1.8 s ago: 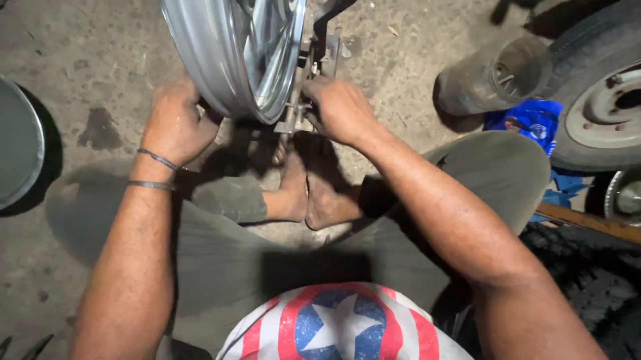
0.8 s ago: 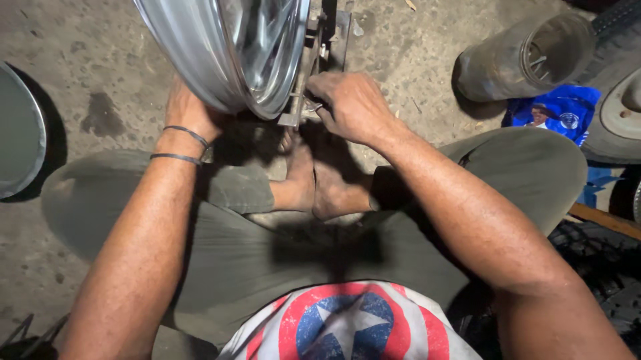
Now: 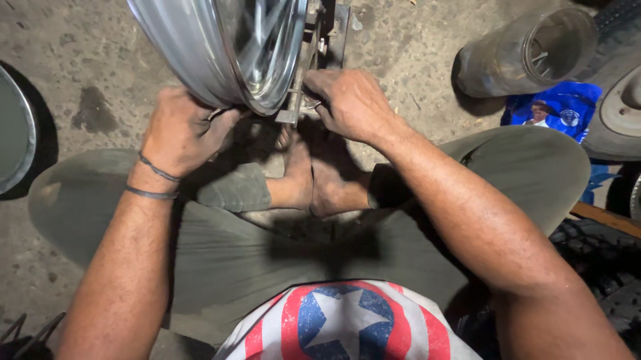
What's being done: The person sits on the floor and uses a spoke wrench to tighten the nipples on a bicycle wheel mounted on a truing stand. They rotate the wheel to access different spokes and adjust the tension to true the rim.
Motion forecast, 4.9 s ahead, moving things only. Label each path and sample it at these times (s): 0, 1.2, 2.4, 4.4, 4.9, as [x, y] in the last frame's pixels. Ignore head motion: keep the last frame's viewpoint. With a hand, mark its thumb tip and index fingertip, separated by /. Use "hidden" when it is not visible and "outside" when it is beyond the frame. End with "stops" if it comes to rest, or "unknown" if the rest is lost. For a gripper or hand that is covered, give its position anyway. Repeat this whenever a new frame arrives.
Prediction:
silver spoked wheel: [228, 48] [226, 55] [233, 52] [216, 23] [200, 40]
left hand: [235, 113]/[237, 100] [234, 101]/[185, 43] [243, 116]/[241, 93] outside outside
right hand: [321, 107]/[307, 76] [322, 105]/[307, 73] [327, 103]/[312, 71] outside unknown

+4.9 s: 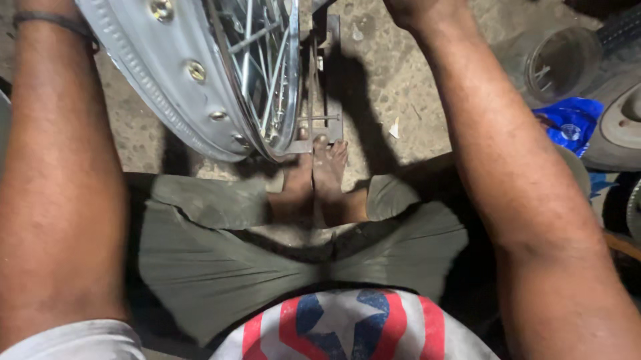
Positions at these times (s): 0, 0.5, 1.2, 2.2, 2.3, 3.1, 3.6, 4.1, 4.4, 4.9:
silver spoked wheel: [205, 65] [233, 75] [257, 76] [244, 90] [241, 90] [239, 98] [240, 101] [248, 93] [267, 53] outside
left hand: [132, 16]/[125, 19] [162, 66]/[155, 65] [233, 139]/[229, 136] [239, 162]/[237, 137] [245, 160]/[242, 133] [248, 158]/[246, 133] [249, 154]/[250, 137] [252, 150]/[235, 153] [237, 141]/[233, 131] [228, 114]/[229, 110]

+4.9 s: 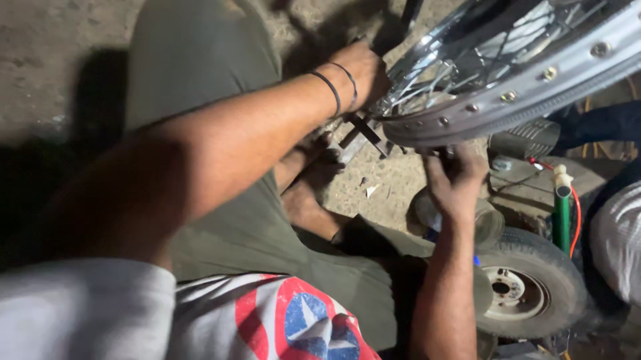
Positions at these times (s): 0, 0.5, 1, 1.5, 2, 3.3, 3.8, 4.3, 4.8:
silver spoked wheel: [511, 70] [509, 69] [516, 71] [514, 76] [517, 76] [521, 80] [523, 79] [521, 75] [522, 82]
left hand: [360, 90]/[362, 88] [363, 91]/[364, 93] [367, 86]/[362, 91] [366, 90]/[361, 96] [366, 87]/[358, 91] [374, 89]/[368, 96] stops
right hand: [429, 150]/[432, 136] [457, 147]/[458, 138] [635, 55]/[620, 47] [404, 162]/[420, 157] [397, 162]/[417, 157] [396, 161]/[417, 152] [395, 159]/[415, 154] [396, 157]/[414, 159] [396, 158]/[416, 151]

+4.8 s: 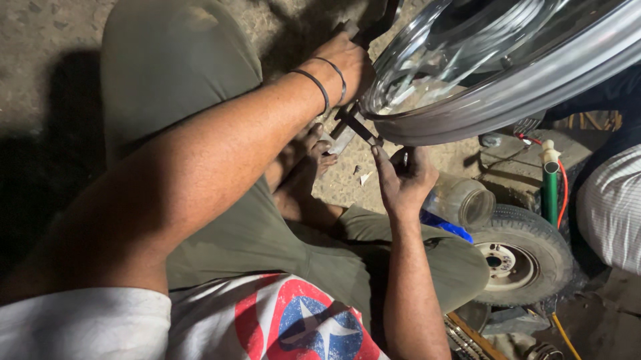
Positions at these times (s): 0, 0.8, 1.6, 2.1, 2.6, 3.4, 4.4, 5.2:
silver spoked wheel: [499, 65] [497, 65] [451, 86] [359, 43] [413, 57] [503, 41] [510, 52] [530, 38]
small metal spoke wrench: hidden hidden hidden [403, 128] hidden hidden hidden [455, 108]
left hand: [353, 78]/[348, 83] [354, 78]/[351, 83] [338, 81]/[342, 80] [329, 111]/[348, 96] [382, 101]/[384, 85] [446, 78]/[439, 71] [495, 67]/[485, 61] [478, 79]/[465, 75]
right hand: [377, 148]/[397, 139] [402, 140]/[406, 132] [453, 132]/[453, 133] [405, 142]/[415, 131] [422, 150]/[435, 140] [508, 125]/[523, 123] [449, 105]/[438, 111] [455, 113]/[444, 118]

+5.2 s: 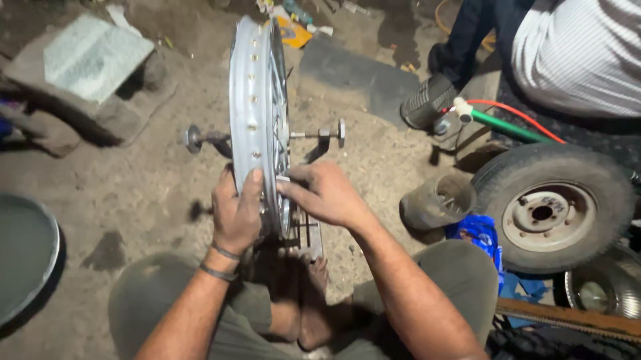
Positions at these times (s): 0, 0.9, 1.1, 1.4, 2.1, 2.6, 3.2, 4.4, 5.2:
small metal spoke wrench: [283, 180] [296, 152] hidden hidden hidden [285, 176] hidden hidden hidden
left hand: [256, 172]/[261, 166] [260, 170]/[274, 172] [259, 172]/[269, 175] [261, 183]/[261, 166] [257, 191]/[268, 175] [253, 181]/[260, 161] [251, 177]/[264, 164] [255, 177]/[257, 170] [258, 182]/[254, 180]
right hand: [282, 186]/[290, 187] [305, 93]/[297, 115] [289, 74]/[279, 86] [289, 135]/[290, 129] [280, 141]/[286, 137] [303, 159]/[314, 174] [284, 127]/[286, 137] [281, 181]/[276, 178] [307, 104]/[292, 46]

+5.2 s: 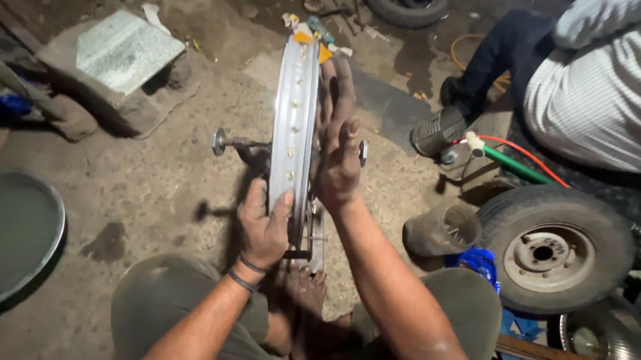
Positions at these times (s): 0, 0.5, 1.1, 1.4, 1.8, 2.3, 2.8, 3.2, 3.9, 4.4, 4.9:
silver spoked wheel: [296, 140] [292, 143] [286, 139] [282, 135] [285, 140] [286, 134] [286, 144] [287, 143] [283, 146] [285, 150] [292, 140]
left hand: [285, 190]/[280, 188] [285, 193]/[284, 187] [282, 189]/[273, 185] [278, 185]/[281, 192] [279, 188]/[282, 191] [277, 186]/[283, 190] [279, 189]/[281, 187] [279, 192]/[279, 188] [276, 186]/[276, 182] [279, 173]/[279, 176] [286, 177]/[287, 169]
right hand: [352, 123]/[340, 69] [310, 184]/[311, 176] [315, 176]/[314, 170] [301, 198]/[302, 189] [309, 191]/[311, 186] [302, 206]/[312, 207] [300, 204]/[306, 201] [307, 199]/[313, 179] [295, 206]/[304, 213] [295, 205]/[307, 212] [302, 196]/[304, 192]

